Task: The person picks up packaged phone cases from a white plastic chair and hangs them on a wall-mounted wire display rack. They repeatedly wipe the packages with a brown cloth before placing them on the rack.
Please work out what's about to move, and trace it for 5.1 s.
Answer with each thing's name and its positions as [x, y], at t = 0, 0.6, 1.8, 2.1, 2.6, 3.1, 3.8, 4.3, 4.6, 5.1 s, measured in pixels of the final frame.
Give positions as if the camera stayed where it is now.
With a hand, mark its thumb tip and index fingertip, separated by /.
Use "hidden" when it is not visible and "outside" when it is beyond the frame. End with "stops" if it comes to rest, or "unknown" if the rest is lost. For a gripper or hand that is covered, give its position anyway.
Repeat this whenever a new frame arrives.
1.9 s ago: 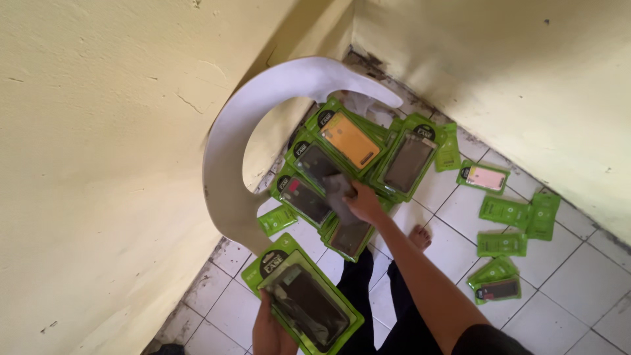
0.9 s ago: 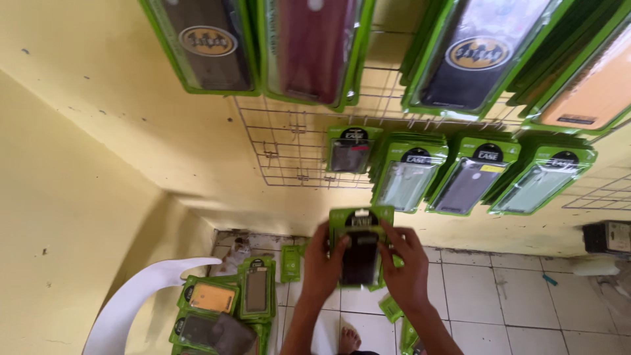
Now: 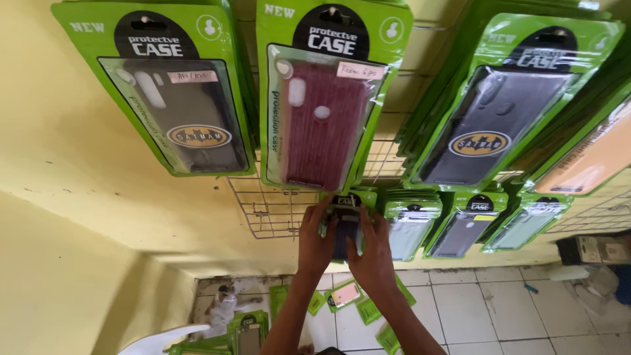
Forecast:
brown wiping cloth: hidden hidden outside outside outside [354, 344] outside outside outside outside
black phone case in green package: [344, 227] [327, 212] stops
smoky gray phone case in green package: [248, 336] [248, 336] [248, 336] [248, 336] [248, 336] [251, 334] outside outside outside outside
left hand: [333, 221]/[331, 197] [308, 241]/[298, 219] outside outside outside [272, 344]/[252, 335] outside outside outside outside
right hand: [349, 243]/[362, 206] [322, 291]/[330, 255] outside outside outside [345, 335]/[343, 330] outside/[331, 350] outside outside outside

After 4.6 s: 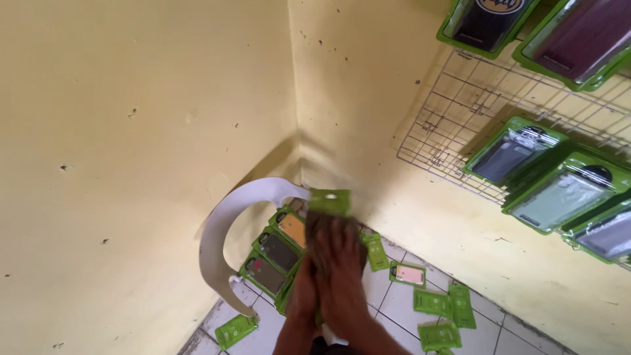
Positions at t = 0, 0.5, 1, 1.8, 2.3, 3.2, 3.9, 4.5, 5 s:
brown wiping cloth: [332, 237] [304, 249] [338, 266] [286, 226] [289, 269] [317, 267] stops
smoky gray phone case in green package: [328, 242] [298, 255] [293, 234] [297, 264] [248, 256] [279, 305] [502, 229] [523, 189] [513, 185]
left hand: [306, 252]/[328, 243] [288, 269]/[302, 244] [258, 243]/[256, 226] [279, 250]/[296, 234] [225, 254]/[239, 244] [257, 294]/[265, 293] [500, 206]/[499, 186] [528, 169]/[535, 151] [514, 172]/[522, 154]
right hand: [321, 268]/[323, 230] [288, 286]/[282, 246] [317, 282]/[318, 278] [289, 258]/[274, 224] [299, 290]/[293, 271] [342, 259]/[343, 252] [527, 222]/[551, 199] [538, 183]/[570, 158] [506, 197]/[531, 174]

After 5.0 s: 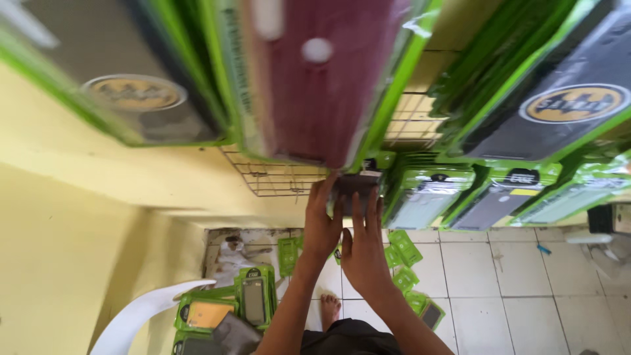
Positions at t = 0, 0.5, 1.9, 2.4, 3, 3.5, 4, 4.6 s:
brown wiping cloth: [235, 336] [235, 336] [259, 322] outside outside outside outside outside
red-edged translucent phone case in green package: outside outside [263, 351] outside outside outside outside outside
left hand: [338, 199]/[335, 174] [252, 327]/[246, 315] outside outside outside outside outside outside
right hand: [345, 232]/[356, 194] [292, 316]/[290, 295] [276, 315]/[272, 309] outside outside outside outside outside

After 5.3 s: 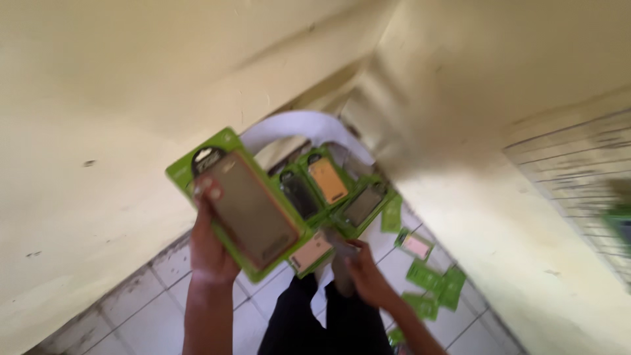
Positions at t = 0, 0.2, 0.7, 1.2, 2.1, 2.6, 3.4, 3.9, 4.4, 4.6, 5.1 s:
brown wiping cloth: [341, 258] [344, 248] [326, 210] [321, 233] [321, 233] [321, 233] [321, 233] [313, 226] [325, 232] [339, 246] [422, 273]
red-edged translucent phone case in green package: [242, 207] [269, 260] [320, 297] [422, 302] [592, 286] [600, 263] hidden hidden hidden hidden [607, 257]
dark phone case with red sticker in green package: [274, 217] [274, 217] [274, 217] [274, 217] [274, 217] [274, 217] [274, 217] [274, 217] [293, 222] [293, 231] [405, 298]
left hand: [206, 195]/[234, 177] [241, 243]/[261, 233] [303, 263]/[318, 262] [451, 278]/[453, 267] outside outside [319, 251]/[309, 239] [300, 244]/[277, 238] [298, 245]/[283, 241] [298, 257]/[288, 252] [371, 304]/[364, 274]
right hand: [347, 258]/[348, 240] [344, 248]/[347, 248] [344, 219]/[345, 207] [483, 299]/[498, 284] outside [573, 348]/[595, 328] [362, 248]/[361, 237] [323, 227]/[328, 214] [336, 241]/[337, 236] [348, 245]/[345, 237] [408, 280]/[412, 255]

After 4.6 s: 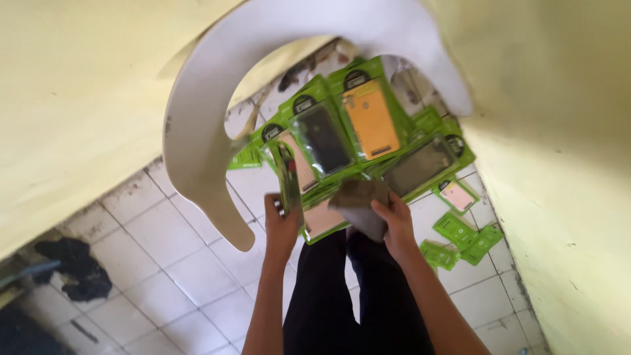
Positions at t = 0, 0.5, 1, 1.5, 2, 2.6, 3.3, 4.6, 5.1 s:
brown wiping cloth: [361, 204] [536, 342] outside outside outside hidden outside [314, 161] [314, 161]
dark phone case with red sticker in green package: [286, 177] outside outside outside outside outside outside [302, 282] outside
left hand: [298, 208]/[286, 197] [396, 331]/[395, 273] outside outside outside outside outside/[376, 333] [295, 278]/[296, 249] outside
right hand: [374, 205]/[373, 190] [492, 337]/[519, 294] outside outside outside unknown

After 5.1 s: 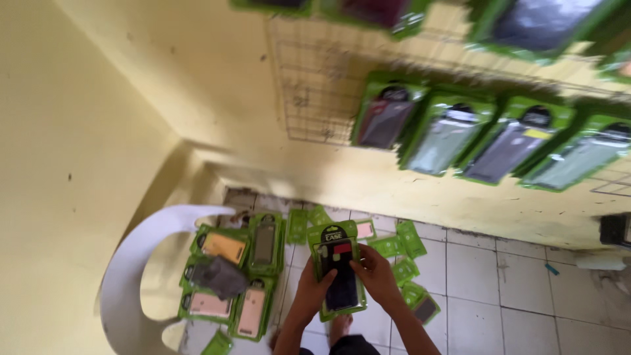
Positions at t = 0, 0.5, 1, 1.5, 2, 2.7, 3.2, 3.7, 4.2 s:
brown wiping cloth: [221, 276] [221, 276] [221, 276] [221, 276] [221, 276] [221, 276] [221, 276] [221, 276] [223, 262]
dark phone case with red sticker in green package: [337, 271] [392, 185] [397, 128] [394, 125] [393, 123] [395, 122] [389, 129] hidden hidden
left hand: [334, 270]/[324, 248] [394, 192]/[396, 151] [393, 128]/[401, 84] [386, 125]/[394, 89] [388, 122]/[392, 82] [384, 126]/[391, 88] [281, 212]/[275, 200] [234, 306]/[229, 302] [231, 281]/[219, 276]
right hand: [351, 262]/[354, 243] [420, 188]/[434, 154] [417, 128]/[435, 88] [401, 135]/[428, 95] [397, 138]/[421, 98] [389, 155]/[408, 119] [336, 209]/[336, 200] [263, 276]/[262, 268] [241, 263]/[240, 250]

